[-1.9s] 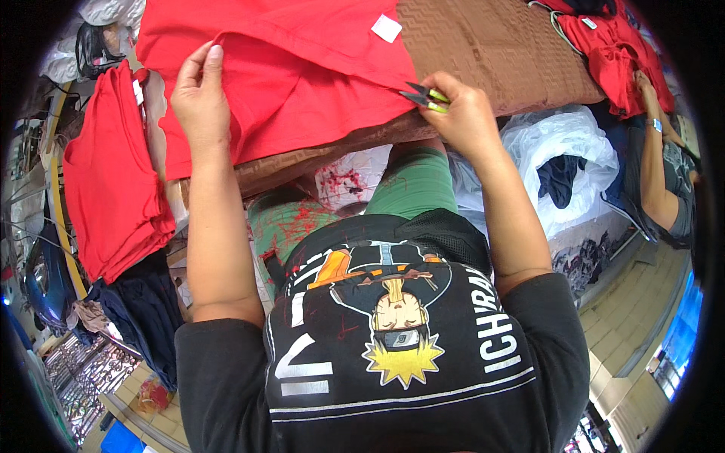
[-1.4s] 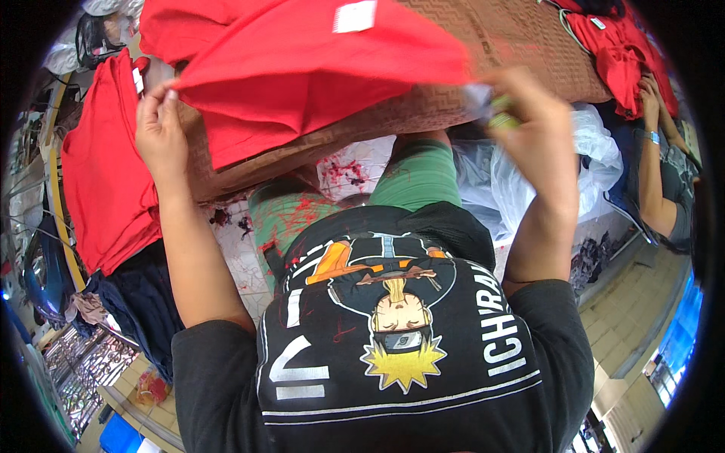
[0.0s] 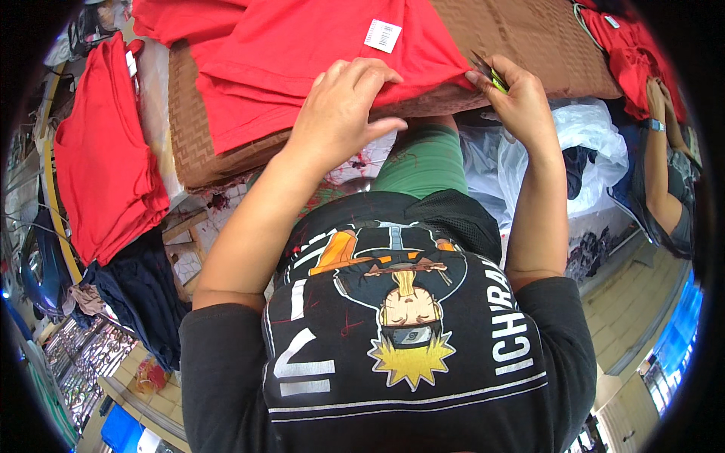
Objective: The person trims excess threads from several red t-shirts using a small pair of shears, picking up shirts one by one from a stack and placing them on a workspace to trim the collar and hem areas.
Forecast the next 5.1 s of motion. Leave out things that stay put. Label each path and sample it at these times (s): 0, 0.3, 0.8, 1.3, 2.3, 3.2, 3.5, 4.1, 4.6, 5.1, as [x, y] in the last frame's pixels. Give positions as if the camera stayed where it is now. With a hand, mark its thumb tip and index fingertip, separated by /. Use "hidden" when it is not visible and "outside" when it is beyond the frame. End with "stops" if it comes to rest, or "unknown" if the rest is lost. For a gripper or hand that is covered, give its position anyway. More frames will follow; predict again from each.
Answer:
red t-shirt: [312, 51] [311, 50] [316, 50] [309, 51] [306, 50] [312, 56] [330, 52] [323, 44] [293, 22] [279, 29]
small yellow-green thread shears: [493, 76] [491, 72] [514, 66] [441, 80] [401, 82] [437, 87] [474, 78] [491, 69] [424, 43] [412, 52]
left hand: [398, 105]/[388, 85] [385, 104]/[381, 98] [341, 118]/[331, 103] [370, 98]/[370, 84] [366, 85]/[364, 71] [205, 65]/[265, 79] [328, 89]/[336, 42] outside [392, 57]/[385, 38] [375, 34]/[370, 32]
right hand: [469, 76]/[481, 71] [468, 73]/[476, 68] [479, 54]/[468, 44] [424, 84]/[433, 69] [399, 84]/[394, 74] [429, 100]/[428, 72] [471, 79]/[463, 58] [465, 66]/[471, 67] [415, 43]/[414, 28] [417, 58]/[411, 46]

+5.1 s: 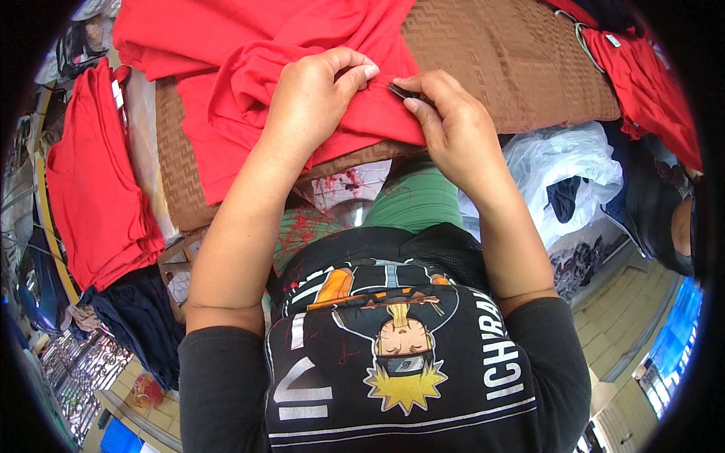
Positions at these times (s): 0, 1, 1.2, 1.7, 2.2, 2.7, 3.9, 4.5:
red t-shirt: [266, 68] [257, 76] [256, 76] [253, 76] [233, 174] [255, 109] [326, 95] [319, 83]
small yellow-green thread shears: [408, 94] [390, 99] [411, 94] [400, 87] [420, 32] [368, 62] hidden [278, 145]
left hand: [369, 71]/[363, 67] [368, 61]/[366, 60] [361, 48]/[368, 56] [359, 47]/[367, 54] [35, 248]/[27, 183] [303, 180]/[294, 169] [221, 185]/[215, 175] [243, 152]/[239, 145]
right hand: [413, 101]/[406, 87] [397, 109]/[397, 96] [413, 103]/[413, 90] [401, 93]/[402, 82] [401, 33]/[411, 22] [346, 74]/[353, 48] [558, 42]/[570, 34] [280, 151]/[274, 136]

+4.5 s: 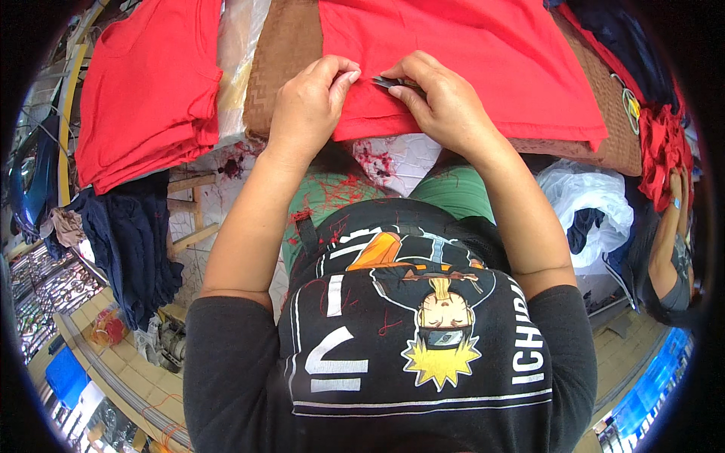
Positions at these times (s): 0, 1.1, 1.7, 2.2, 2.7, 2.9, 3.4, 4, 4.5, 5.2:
red t-shirt: [453, 51] [453, 55] [437, 59] [448, 60] [447, 58] [449, 54] [449, 54] stops
small yellow-green thread shears: [394, 84] [389, 93] [441, 74] [386, 111] [377, 116] [395, 106] [394, 107] [410, 105] [391, 120] [387, 127]
left hand: [352, 78]/[350, 72] [360, 108]/[354, 108] [345, 138]/[329, 104] [342, 117]/[318, 90] [364, 124]/[332, 92] [367, 124]/[331, 85] [369, 124]/[330, 83] [373, 123]/[332, 82] [376, 122]/[350, 85] [386, 128]/[361, 88]
right hand: [396, 89]/[393, 76] [395, 97]/[392, 84] [438, 82]/[439, 63] [393, 125]/[388, 103] [386, 128]/[378, 104] [391, 120]/[384, 95] [393, 120]/[385, 99] [402, 117]/[394, 96] [405, 134]/[396, 109] [406, 142]/[400, 122]

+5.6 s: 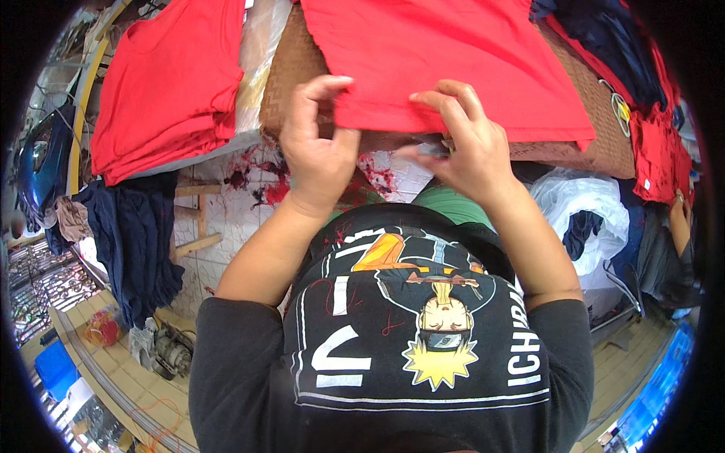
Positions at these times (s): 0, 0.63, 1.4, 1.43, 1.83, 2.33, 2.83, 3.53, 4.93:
red t-shirt: [442, 57] [414, 64] [436, 69] [437, 70] [434, 64] [432, 62] [434, 58] [451, 64] [360, 4]
small yellow-green thread shears: [452, 105] [546, 96] [538, 49] [543, 48] [430, 75] [422, 82] [424, 80] [533, 51] [527, 11]
left hand: [356, 106]/[339, 78] [283, 66]/[299, 50] [319, 62]/[319, 58] [314, 58]/[312, 51] [394, 89]/[390, 70] [383, 71]/[383, 71] [379, 62]/[385, 67] [196, 64]/[242, 63] [336, 94]/[349, 81]
right hand: [433, 131]/[427, 93] [506, 106]/[495, 95] [521, 41]/[534, 37] [516, 37]/[533, 31] [420, 79]/[422, 66] [420, 90]/[418, 77] [426, 88]/[421, 74] [518, 52]/[521, 31] [502, 1]/[503, 7]

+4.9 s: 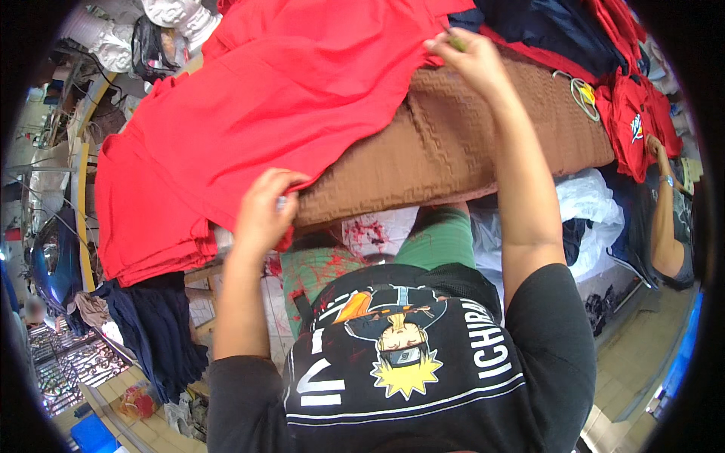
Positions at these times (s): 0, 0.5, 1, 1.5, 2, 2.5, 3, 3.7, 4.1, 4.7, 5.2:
red t-shirt: [289, 102] [321, 149] [317, 162] [315, 163] [309, 168] [311, 168] [311, 169] [302, 191] [306, 159] [290, 145] [295, 157]
small yellow-green thread shears: [455, 42] [491, 131] [456, 162] [459, 176] [437, 164] [437, 161] [429, 190] [462, 163] [498, 151] [461, 231] [459, 135]
left hand: [292, 196]/[300, 180] [335, 185]/[344, 171] [403, 199]/[398, 189] [388, 164]/[394, 168] [405, 177]/[405, 171] [409, 188]/[405, 173] [401, 168]/[404, 169] [403, 225]/[404, 226] [415, 155]/[439, 143] [369, 147]/[376, 140] [379, 173]/[388, 167]
right hand: [426, 42]/[431, 46] [465, 138]/[461, 135] [441, 170]/[438, 154] [432, 183]/[440, 160] [417, 166]/[418, 157] [418, 163]/[419, 155] [425, 198]/[433, 193] [460, 175]/[465, 169] [483, 154]/[481, 142] [447, 240]/[444, 229] [433, 137]/[429, 146]

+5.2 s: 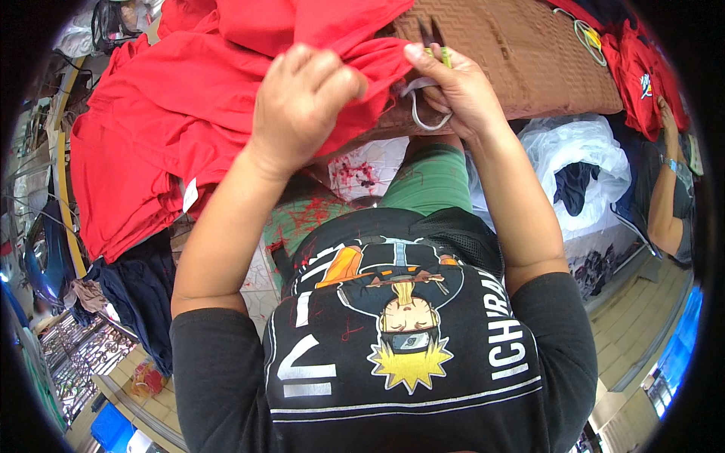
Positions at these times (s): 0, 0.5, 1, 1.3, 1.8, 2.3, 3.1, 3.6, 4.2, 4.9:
red t-shirt: [238, 88] [253, 87] [253, 86] [255, 86] [251, 93] [251, 95] [263, 85] [257, 93] stops
small yellow-green thread shears: [437, 48] [439, 68] [442, 74] [433, 79] [452, 99] [412, 106] [447, 99] [425, 96] [427, 93] [454, 88]
left hand: [342, 94]/[349, 85] [384, 86]/[374, 59] [337, 50]/[351, 47] [396, 72]/[382, 58] [376, 56]/[373, 54] [380, 61]/[378, 59] [370, 169]/[368, 179] [388, 110]/[374, 84] [389, 111]/[387, 87] [379, 103]/[378, 72]
right hand: [404, 50]/[403, 63] [410, 72]/[404, 75] [415, 77]/[409, 80] [409, 85]/[404, 93] [425, 91]/[433, 87] [399, 114]/[417, 106] [418, 107]/[430, 92] [398, 103]/[399, 106] [399, 98]/[400, 94] [425, 90]/[423, 78]

